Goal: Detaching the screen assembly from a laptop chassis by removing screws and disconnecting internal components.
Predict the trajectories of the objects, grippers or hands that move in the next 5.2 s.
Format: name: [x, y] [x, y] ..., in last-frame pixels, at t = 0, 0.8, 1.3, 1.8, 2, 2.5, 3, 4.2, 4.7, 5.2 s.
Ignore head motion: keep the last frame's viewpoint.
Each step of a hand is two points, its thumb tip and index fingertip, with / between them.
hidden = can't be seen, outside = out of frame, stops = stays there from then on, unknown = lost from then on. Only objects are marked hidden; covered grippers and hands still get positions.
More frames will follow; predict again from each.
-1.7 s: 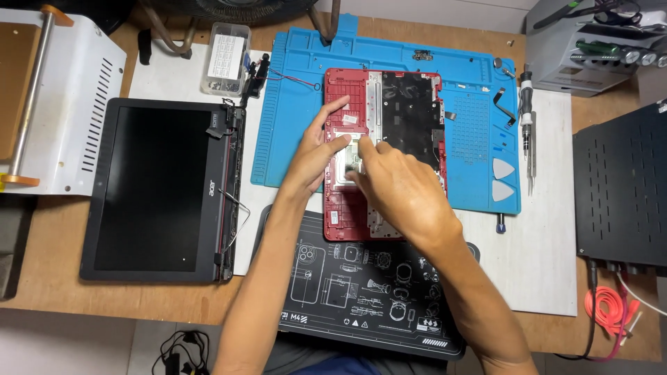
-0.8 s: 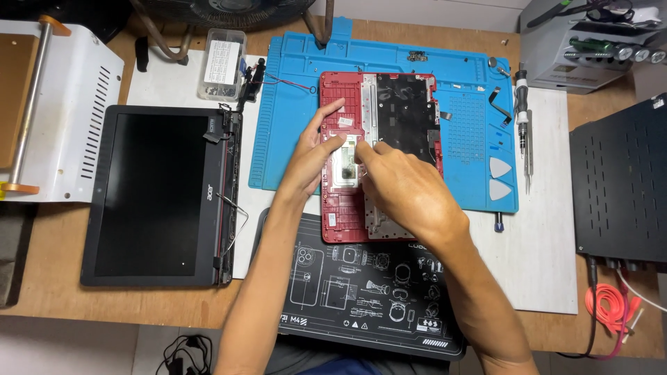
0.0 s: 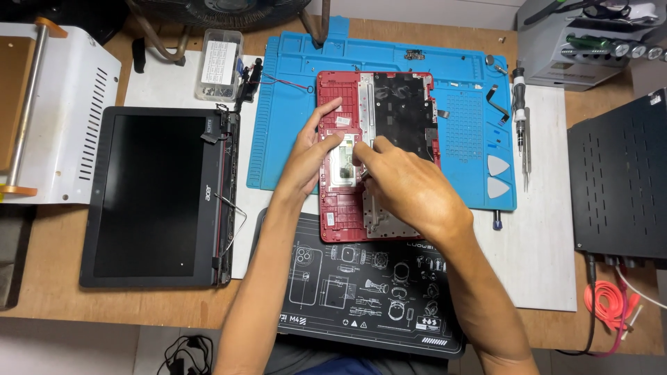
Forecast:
black-handled tweezers: hidden [489, 106] [488, 104] [481, 104] [480, 104] [484, 106] [483, 105] [484, 105] [490, 101] [473, 97]
right hand: [375, 182]/[362, 160] [500, 104]/[490, 112] [488, 111]/[483, 97] [482, 113]/[476, 94] [482, 113]/[473, 94] [485, 112]/[473, 90] [484, 110]/[471, 94] [485, 112]/[472, 93] [490, 109]/[486, 89] [475, 106]/[469, 104]

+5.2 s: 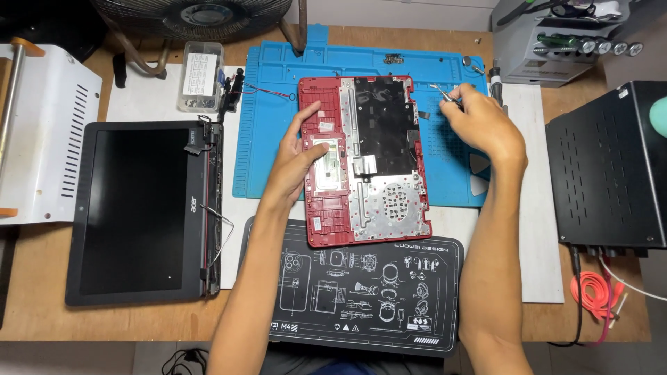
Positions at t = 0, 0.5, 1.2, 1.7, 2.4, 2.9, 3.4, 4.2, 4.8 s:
red laptop palmrest with keyboard backplate: [363, 161] [360, 142] [362, 142] [366, 143] [357, 161] [353, 169] stops
silver touchpad module with green circuit board: [327, 167] [324, 154] [320, 162] [307, 155] [295, 137] [316, 145] [370, 155] [543, 236] [553, 229]
black-handled tweezers: [450, 99] [434, 92] [440, 86] [431, 87] [416, 104] [403, 105] [459, 168] [548, 267] [540, 259]
left hand: [325, 146]/[312, 98] [327, 136]/[315, 109] [332, 145]/[326, 127] [288, 119]/[291, 104] [261, 117]/[260, 101] [289, 123]/[295, 106] [343, 143]/[351, 118] [491, 263]/[504, 254] [495, 252]/[507, 245]
right hand: [453, 107]/[447, 106] [420, 92]/[422, 103] [419, 90]/[426, 93] [421, 90]/[420, 91] [404, 112]/[409, 123] [380, 118]/[399, 125] [374, 184]/[381, 138] [520, 253]/[558, 242] [522, 245]/[531, 238]

